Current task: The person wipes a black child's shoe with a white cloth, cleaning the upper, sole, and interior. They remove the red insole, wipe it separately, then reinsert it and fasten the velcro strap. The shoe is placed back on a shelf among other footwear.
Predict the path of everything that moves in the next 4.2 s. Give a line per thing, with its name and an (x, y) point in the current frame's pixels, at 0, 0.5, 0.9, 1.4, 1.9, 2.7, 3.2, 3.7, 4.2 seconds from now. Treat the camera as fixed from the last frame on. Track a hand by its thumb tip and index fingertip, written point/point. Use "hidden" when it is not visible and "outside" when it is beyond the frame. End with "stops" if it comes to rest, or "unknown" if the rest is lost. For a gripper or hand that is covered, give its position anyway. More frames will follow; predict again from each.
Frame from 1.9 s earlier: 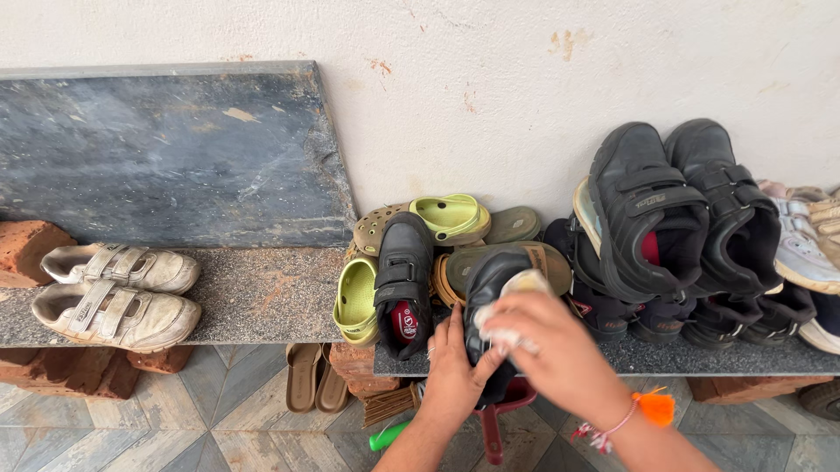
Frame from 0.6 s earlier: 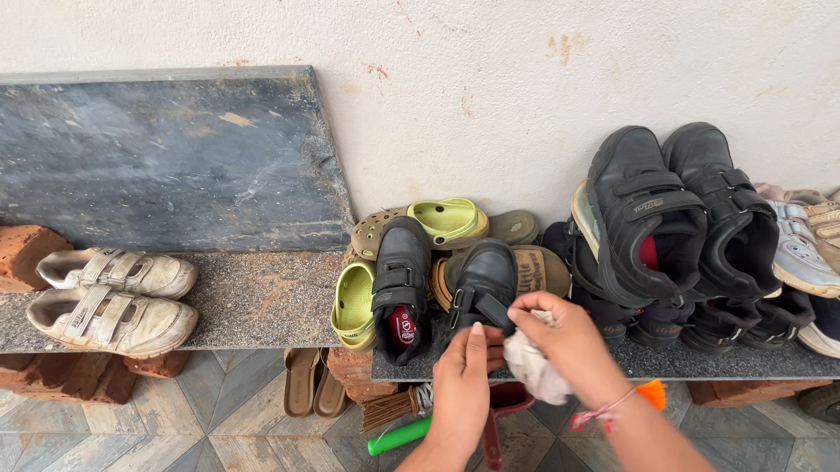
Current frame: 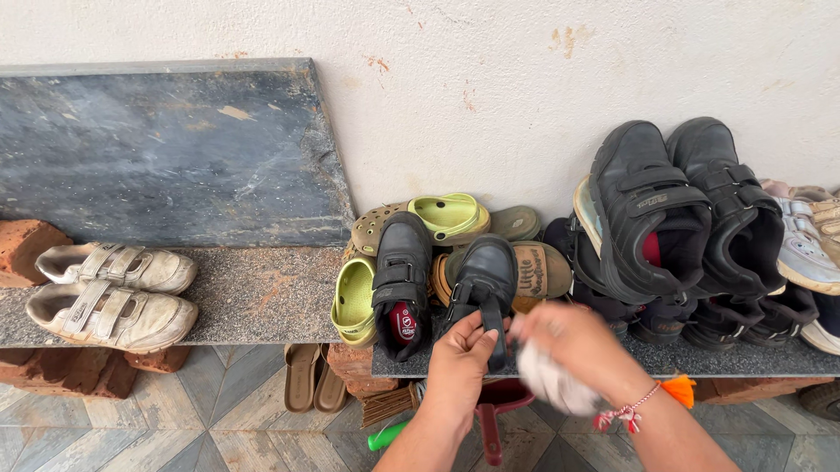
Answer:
white cloth: (551, 375) (508, 318) (519, 322) (510, 375) (514, 321) (517, 356) (513, 315) (547, 409) (522, 386)
left hand: (495, 331)/(499, 313) (507, 363)/(507, 333) (517, 370)/(513, 336) (497, 372)/(493, 319) (479, 358)/(494, 313) (485, 341)/(490, 309) (484, 361)/(495, 306) (469, 329)/(486, 323) (474, 337)/(497, 343)
right hand: (520, 324)/(520, 332) (511, 324)/(501, 307) (519, 328)/(511, 309) (508, 384)/(502, 359) (497, 354)/(488, 314) (523, 412)/(508, 397) (491, 363)/(480, 313) (522, 355)/(530, 359) (505, 334)/(509, 316)

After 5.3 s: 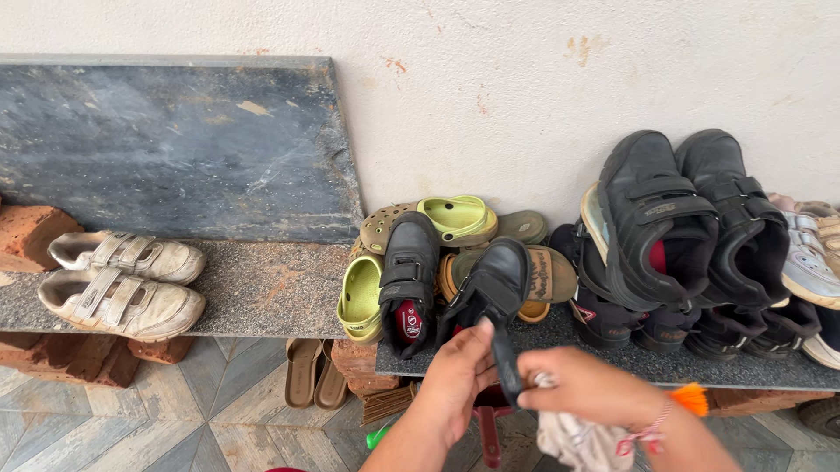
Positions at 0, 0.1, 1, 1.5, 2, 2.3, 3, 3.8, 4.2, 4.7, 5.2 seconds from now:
small black velcro shoe: (483, 299) (485, 301) (485, 299) (486, 302) (485, 300) (489, 301) (485, 302) (491, 313) (484, 320) (480, 327) (487, 327)
white cloth: (577, 435) (574, 439) (503, 351) (513, 342) (528, 352) (535, 322) (561, 390) (599, 352) stops
left hand: (482, 323)/(500, 333) (494, 340)/(500, 332) (500, 368)/(508, 344) (495, 370)/(507, 335) (469, 319)/(499, 334) (474, 327)/(512, 344) (461, 316)/(491, 322) (531, 380)/(524, 403) (453, 311)/(455, 296) (465, 321)/(454, 315) (479, 334)/(460, 321)
right hand: (519, 400)/(524, 391) (519, 410)/(527, 397) (498, 364)/(491, 342) (504, 361)/(495, 327) (508, 383)/(494, 346) (501, 355)/(487, 318) (555, 385)/(537, 370) (529, 323)/(511, 296) (537, 303)/(514, 310) (525, 307)/(497, 313) (512, 315)/(503, 319)

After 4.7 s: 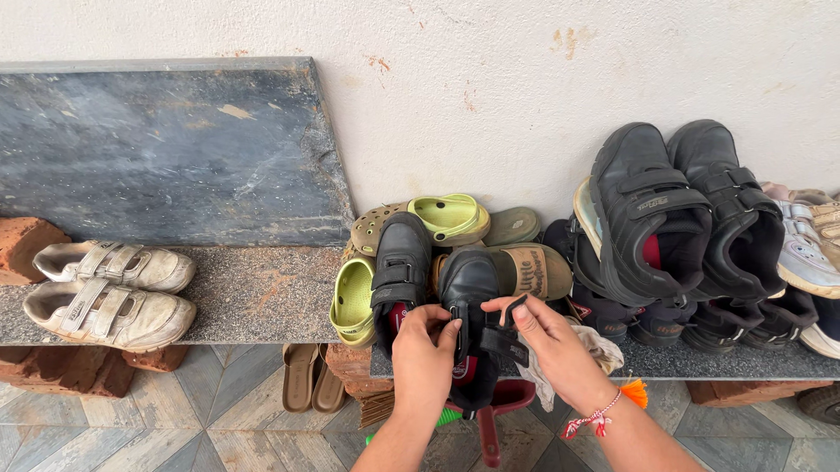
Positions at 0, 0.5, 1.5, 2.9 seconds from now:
left hand: (456, 322)/(445, 316) (471, 334)/(451, 322) (483, 340)/(462, 319) (471, 333)/(472, 336)
right hand: (515, 306)/(488, 313) (503, 315)/(495, 319) (498, 323)/(507, 327) (484, 332)/(492, 315)

